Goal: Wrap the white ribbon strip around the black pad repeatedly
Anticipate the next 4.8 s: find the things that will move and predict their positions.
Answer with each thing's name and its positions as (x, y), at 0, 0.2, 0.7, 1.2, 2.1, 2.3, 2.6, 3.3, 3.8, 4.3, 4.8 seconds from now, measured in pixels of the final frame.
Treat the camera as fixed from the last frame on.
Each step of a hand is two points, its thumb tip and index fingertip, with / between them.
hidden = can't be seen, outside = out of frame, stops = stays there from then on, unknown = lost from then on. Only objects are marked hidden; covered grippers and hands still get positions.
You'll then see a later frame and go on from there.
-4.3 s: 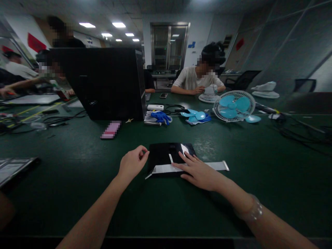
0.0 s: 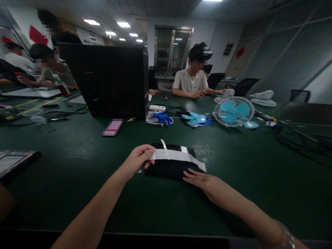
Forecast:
black pad: (171, 162) (172, 161) (172, 161) (172, 161) (192, 152) (226, 148) (268, 153) (285, 159) stops
white ribbon strip: (176, 156) (178, 163) (181, 168) (183, 171) (197, 163) (224, 157) (261, 159) (277, 167) (245, 172) (193, 182) (192, 187)
left hand: (156, 149)/(156, 153) (157, 156)/(158, 159) (158, 162)/(158, 164) (158, 166)/(154, 164) (152, 152)/(149, 154) (153, 154)/(150, 156) (153, 155)/(150, 157) (155, 156)/(151, 158) (156, 155)/(155, 156) (162, 167)/(169, 164) (166, 178)/(170, 180)
right hand: (204, 186)/(182, 178) (201, 184)/(186, 179) (182, 173)/(169, 165) (184, 176)/(171, 169) (196, 169)/(190, 157) (222, 160)/(219, 151) (255, 158)/(257, 155) (275, 166)/(288, 169) unknown

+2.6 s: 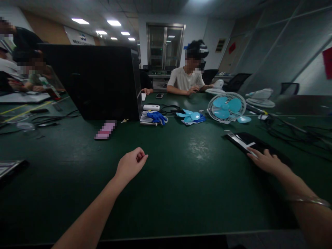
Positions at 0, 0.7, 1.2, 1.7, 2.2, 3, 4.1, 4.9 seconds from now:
black pad: (258, 147) (273, 153) (273, 153) (273, 153) (273, 153) (223, 144) (169, 162) (169, 162)
white ribbon strip: (253, 153) (269, 159) (238, 167) (186, 181) (185, 186) (185, 185) (174, 175) (182, 169)
left hand: (146, 156)/(144, 158) (148, 157)/(145, 159) (149, 156)/(148, 157) (154, 168)/(162, 164) (159, 179)/(164, 180) (159, 177)/(163, 179) (155, 166)/(156, 169) (155, 165)/(155, 164)
right hand: (247, 152)/(250, 149) (267, 158)/(279, 161) unknown

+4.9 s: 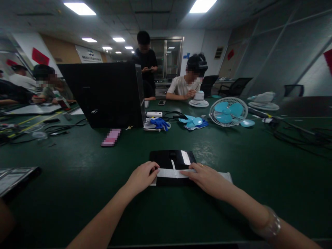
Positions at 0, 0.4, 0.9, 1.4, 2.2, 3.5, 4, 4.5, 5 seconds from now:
black pad: (173, 167) (173, 167) (173, 167) (173, 167) (250, 152) (275, 157) (275, 157) (275, 157) (225, 160)
white ribbon strip: (186, 174) (186, 174) (186, 174) (185, 174) (249, 156) hidden (196, 177) (190, 190) (191, 190)
left hand: (159, 170)/(159, 169) (159, 173)/(158, 170) (158, 168)/(155, 166) (150, 158)/(149, 159) (150, 161)/(149, 160) (151, 162)/(150, 161) (151, 156)/(158, 156) (159, 176)/(164, 178) (161, 177)/(166, 179)
right hand: (193, 177)/(181, 171) (185, 181)/(176, 172) (181, 183)/(174, 172) (180, 189)/(172, 170) (243, 157)/(246, 152) unknown

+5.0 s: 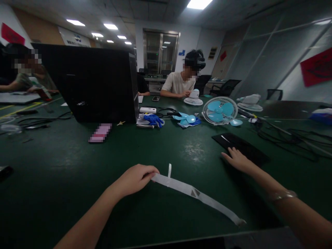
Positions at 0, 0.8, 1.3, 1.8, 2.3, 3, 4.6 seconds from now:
black pad: (219, 158) (170, 160) (170, 160) (170, 160) (170, 160) (182, 153) (272, 155)
white ribbon strip: (184, 188) (176, 176) (182, 168) (183, 170) (183, 169) (192, 162) hidden
left hand: (154, 175)/(160, 177) (156, 171)/(156, 173) (154, 167)/(156, 163) (153, 168)/(154, 165) (145, 155)/(147, 152) (142, 153)/(143, 151) (145, 156)/(148, 154)

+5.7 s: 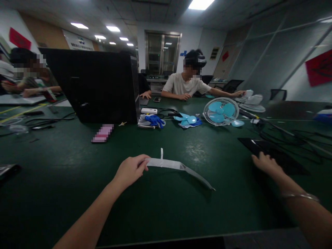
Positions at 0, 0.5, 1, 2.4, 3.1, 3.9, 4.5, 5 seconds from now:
black pad: (271, 155) (229, 147) (168, 163) (162, 167) (162, 167) (201, 146) (264, 155) (264, 156)
white ribbon strip: (174, 165) (165, 147) (171, 153) (176, 174) (176, 173) (207, 155) (260, 157) (264, 165)
left hand: (148, 161)/(151, 160) (143, 154)/(147, 148) (145, 154)/(149, 151) (151, 173)/(147, 174) (145, 157)/(141, 165) (145, 159)/(140, 167) stops
right hand: (248, 156)/(253, 152) (230, 162)/(223, 151) (195, 183)/(173, 174) (172, 182)/(163, 173) (174, 183)/(166, 167) (202, 157)/(200, 149) (250, 154)/(258, 153) (257, 158)/(268, 159)

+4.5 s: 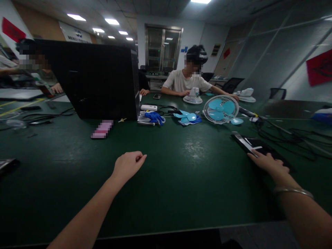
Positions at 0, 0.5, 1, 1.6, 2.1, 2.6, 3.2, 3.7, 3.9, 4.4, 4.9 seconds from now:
black pad: (262, 152) (262, 153) (262, 153) (262, 153) (257, 150) (204, 137) (163, 157) stops
white ribbon strip: (258, 154) (261, 162) (212, 150) (181, 170) (176, 160) (170, 146) (169, 150) (175, 161) (174, 162) stops
left hand: (145, 156)/(140, 164) (146, 156)/(141, 164) (143, 150)/(146, 150) (152, 165)/(154, 165) (149, 156)/(149, 158) (140, 149)/(140, 150) (145, 147)/(143, 151) (152, 157)/(151, 160) (151, 161)/(149, 163) stops
right hand: (248, 151)/(256, 151) (255, 156)/(266, 156) (217, 152)/(212, 145) (211, 146)/(211, 143) (240, 154)/(244, 153) (207, 150)/(201, 144) (191, 169)/(173, 170) (178, 166)/(167, 157) (176, 165)/(164, 160) (172, 175)/(162, 166) (175, 171)/(166, 164)

